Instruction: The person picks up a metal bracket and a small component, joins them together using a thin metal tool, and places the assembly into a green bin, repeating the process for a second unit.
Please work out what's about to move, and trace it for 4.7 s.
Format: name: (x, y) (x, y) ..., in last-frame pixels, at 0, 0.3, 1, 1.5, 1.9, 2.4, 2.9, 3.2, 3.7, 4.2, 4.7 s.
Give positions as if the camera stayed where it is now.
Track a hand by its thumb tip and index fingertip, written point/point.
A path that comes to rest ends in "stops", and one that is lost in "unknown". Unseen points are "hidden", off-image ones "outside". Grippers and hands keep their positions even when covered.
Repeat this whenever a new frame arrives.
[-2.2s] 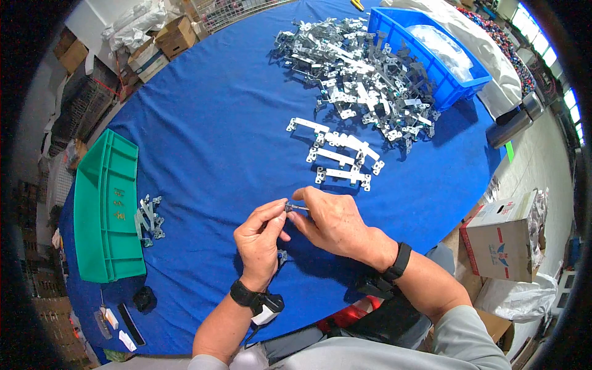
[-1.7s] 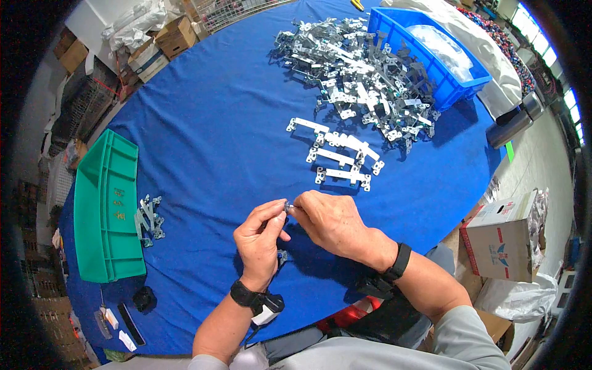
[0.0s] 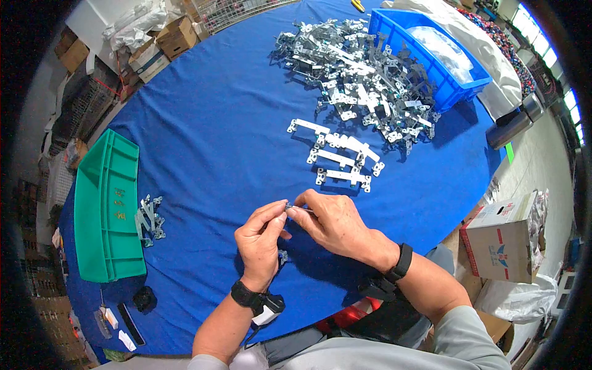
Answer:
silver metal bracket: (288, 207) (288, 208) (289, 208) (288, 208) (288, 208) (287, 208) (286, 207) (284, 209) (259, 254) hidden hidden
silver metal bracket: (344, 175) (344, 175) (344, 175) (344, 175) (344, 175) (344, 175) (344, 175) (344, 175) (344, 175) (318, 189) (315, 189)
thin metal tool: (302, 209) (303, 209) (297, 207) (301, 208) (300, 208) (294, 207) (294, 205) hidden hidden hidden (329, 198)
right hand: (295, 210)/(309, 209) (295, 211)/(309, 209) (296, 214)/(306, 207) (298, 212)/(303, 206) (295, 210)/(305, 205) (295, 212)/(304, 209) (294, 210)/(307, 208) (327, 186)/(333, 183) (349, 181)/(352, 176) (325, 202)/(326, 194) (323, 200)/(328, 193)

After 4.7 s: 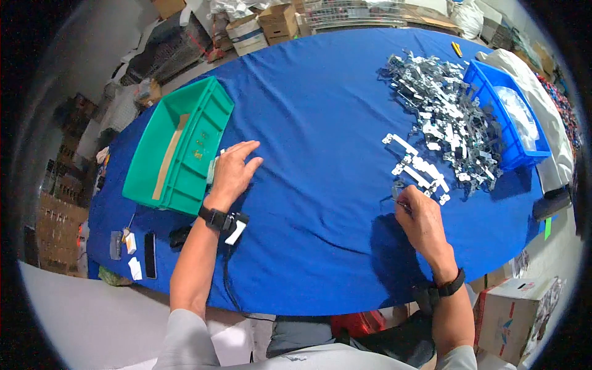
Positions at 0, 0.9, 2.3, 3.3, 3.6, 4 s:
silver metal bracket: (400, 193) (369, 195) stops
thin metal tool: (405, 206) hidden (378, 202) (385, 205) stops
left hand: (261, 161)/(258, 146) (368, 201)/(369, 186) (365, 209)/(370, 198) (369, 207)/(371, 198) (365, 203)/(367, 194) (363, 203)/(366, 197)
right hand: (400, 206)/(406, 201) (365, 221)/(373, 219) (381, 209)/(382, 205) (382, 210)/(385, 205) stops

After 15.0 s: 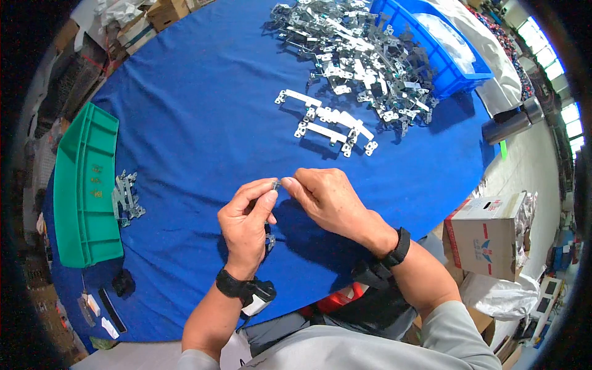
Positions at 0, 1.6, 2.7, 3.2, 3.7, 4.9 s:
right hand: (287, 184)/(306, 189) (282, 187)/(298, 186) (282, 188)/(296, 185) (283, 189)/(295, 184) (283, 187)/(298, 186) (280, 186)/(299, 187)

